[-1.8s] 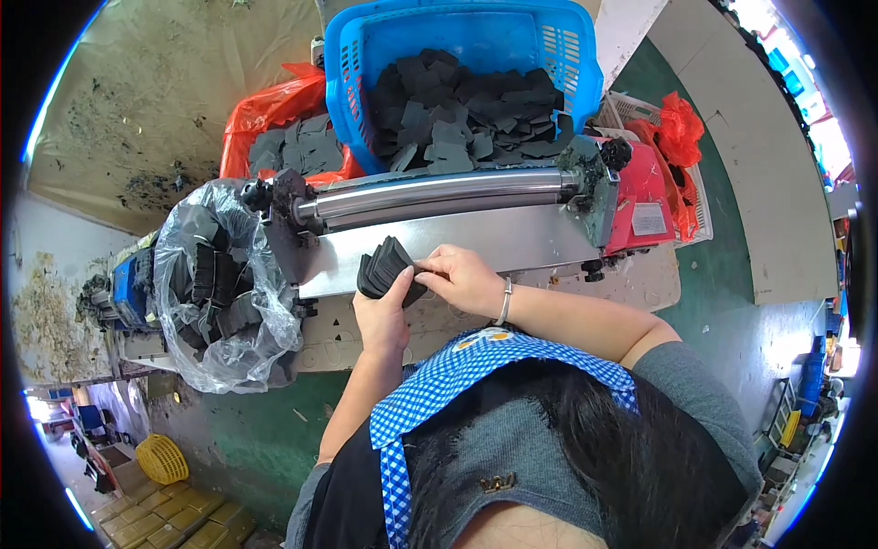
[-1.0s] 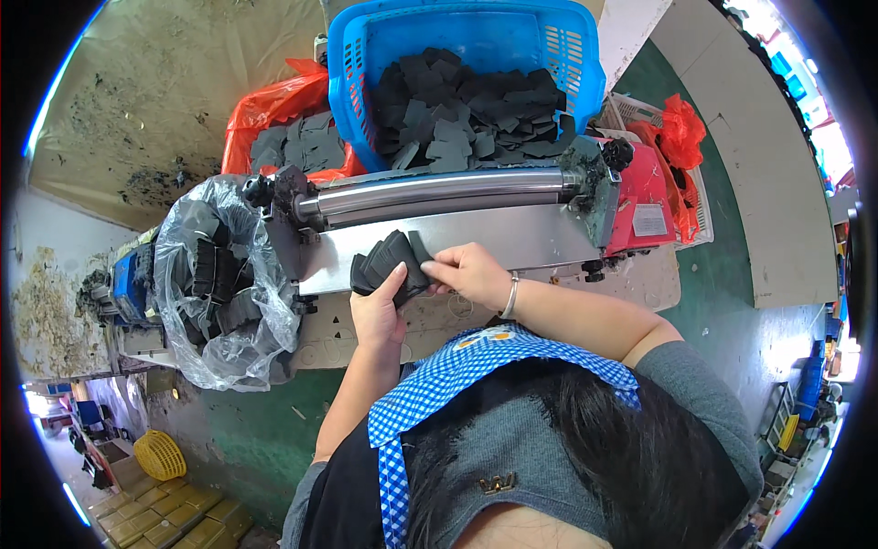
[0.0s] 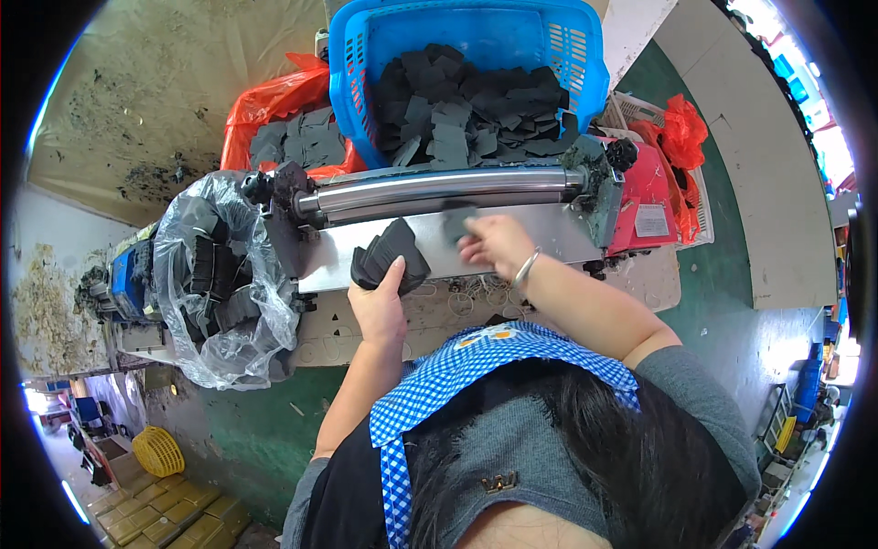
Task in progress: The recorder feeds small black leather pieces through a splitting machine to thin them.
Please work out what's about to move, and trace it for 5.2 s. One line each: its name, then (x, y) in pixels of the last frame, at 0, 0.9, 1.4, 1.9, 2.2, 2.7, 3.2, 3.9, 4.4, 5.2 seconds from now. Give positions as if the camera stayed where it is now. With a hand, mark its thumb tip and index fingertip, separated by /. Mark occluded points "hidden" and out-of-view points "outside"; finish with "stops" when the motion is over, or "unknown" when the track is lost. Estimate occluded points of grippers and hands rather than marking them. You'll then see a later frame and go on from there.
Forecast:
left hand: (404, 259)/(391, 243) (419, 270)/(408, 253) (421, 274)/(410, 251) (396, 269)/(387, 246) (397, 269)/(385, 250) (413, 271)/(406, 256) (408, 267)/(400, 254) (417, 263)/(410, 250) (417, 264)/(414, 255) (408, 264)/(407, 270)
right hand: (461, 224)/(456, 237) (433, 274)/(443, 264) (432, 283)/(437, 278) (477, 212)/(470, 226) (462, 232)/(463, 247) (434, 268)/(433, 267) (457, 235)/(455, 247) (438, 265)/(441, 265) (439, 260)/(442, 267) (459, 236)/(457, 252)

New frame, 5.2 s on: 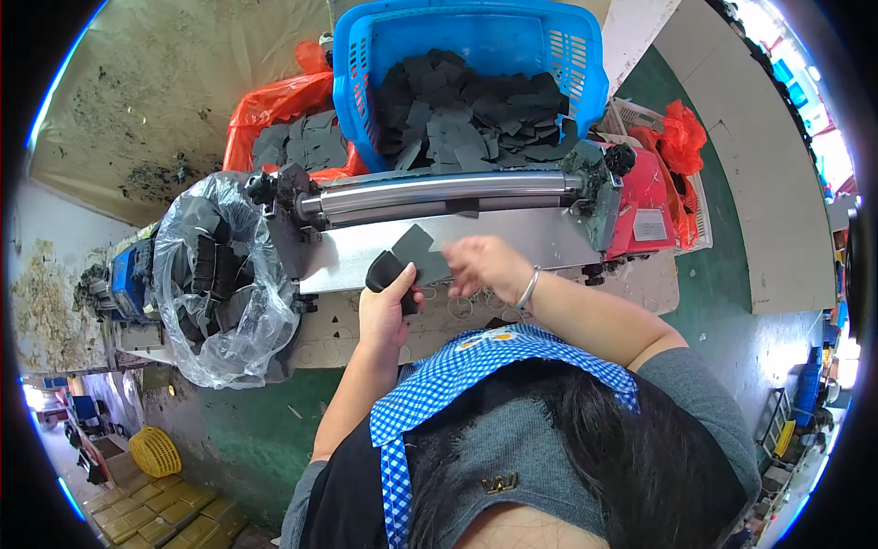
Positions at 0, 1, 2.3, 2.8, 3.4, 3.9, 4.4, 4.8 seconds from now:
stack of black leather pieces: (399, 268) (415, 266) (409, 261) (388, 265) (401, 261) (411, 259) (408, 259) (412, 251)
left hand: (410, 266)/(409, 272) (413, 272)/(413, 271) (415, 263)/(410, 263) (391, 264)/(387, 259) (406, 262)/(401, 260) (410, 256)/(405, 261) (407, 256)/(409, 257) (417, 257)/(412, 273)
right hand: (462, 239)/(459, 255) (438, 274)/(438, 261) (431, 270)/(433, 270) (466, 221)/(459, 232) (459, 230)/(454, 242) (449, 242)/(446, 248) (427, 265)/(428, 269) (433, 258)/(438, 260)

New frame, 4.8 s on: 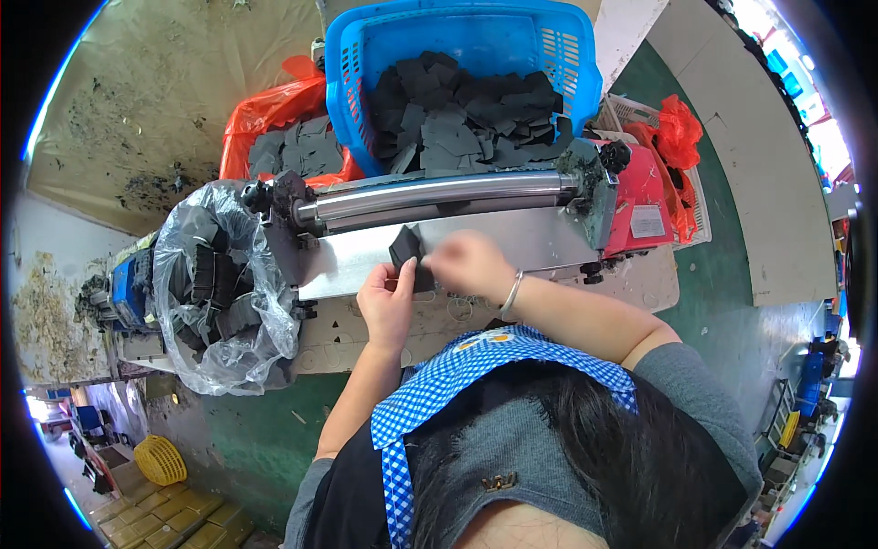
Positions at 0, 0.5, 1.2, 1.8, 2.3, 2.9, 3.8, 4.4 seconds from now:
left hand: (413, 261)/(409, 276) (411, 259)/(407, 275) (416, 260)/(422, 270) (410, 269)/(401, 277) (383, 312)/(376, 317) (386, 341)/(381, 348) (402, 325)/(395, 330) (522, 324)/(514, 326)
right hand: (430, 261)/(435, 263) (429, 266)/(433, 271) (432, 273)/(433, 278) (442, 255)/(441, 273) (447, 144)/(469, 157) (475, 115)/(491, 83) (525, 76)/(549, 68) (711, 309)/(706, 314)

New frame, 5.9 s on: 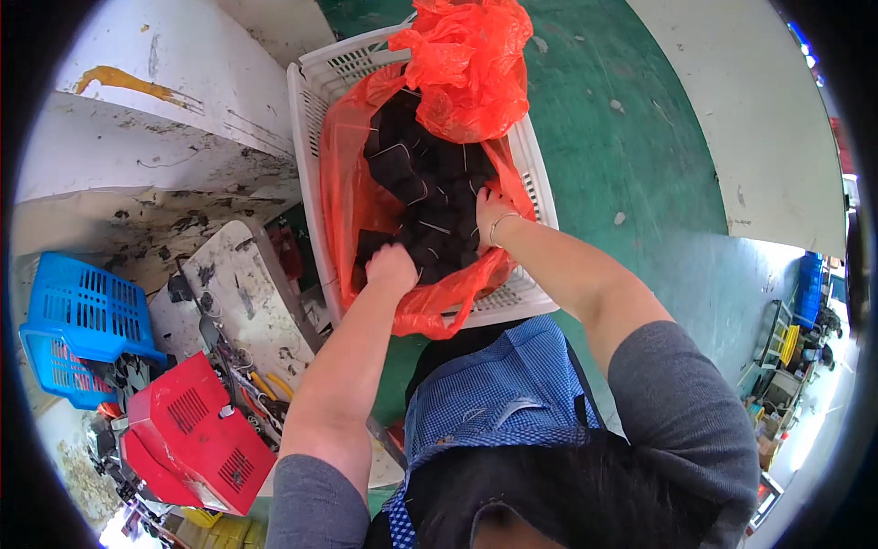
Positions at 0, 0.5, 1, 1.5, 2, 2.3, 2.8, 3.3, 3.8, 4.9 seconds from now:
bunch of banded black leather bundles: (432, 247) (432, 247) (434, 253) (429, 259) (433, 258) (431, 255) (437, 259) (441, 259) (426, 281) outside
left hand: (405, 264)/(399, 254) (421, 272)/(435, 246) (419, 291)/(424, 258) (412, 300)/(402, 252) (410, 299)/(427, 254) (412, 305)/(426, 260) (428, 306)/(438, 263) (441, 293)/(426, 292) (420, 299)/(414, 268) (361, 548)/(260, 408)
right hand: (492, 236)/(483, 184) (488, 264)/(459, 254) (501, 261)/(474, 235) (501, 263)/(473, 244) (503, 273)/(482, 245) (504, 272)/(478, 246) (512, 276)/(480, 246) (505, 273)/(480, 245) (497, 292)/(458, 265) (464, 449)/(405, 299)

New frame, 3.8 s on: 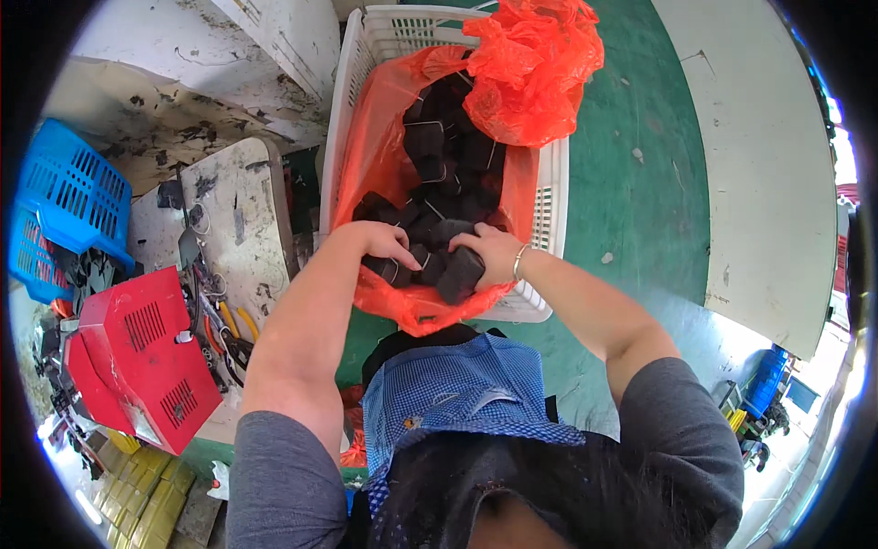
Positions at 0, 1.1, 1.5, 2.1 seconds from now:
bunch of banded black leather bundles: (432, 255) hidden outside (169, 542)
left hand: (410, 275)/(409, 243) (331, 523)/(247, 339) outside/(245, 510) (186, 523)/(173, 496)
right hand: (486, 289)/(456, 252) (472, 426)/(494, 249) (292, 540)/(243, 510) (188, 502)/(160, 478)

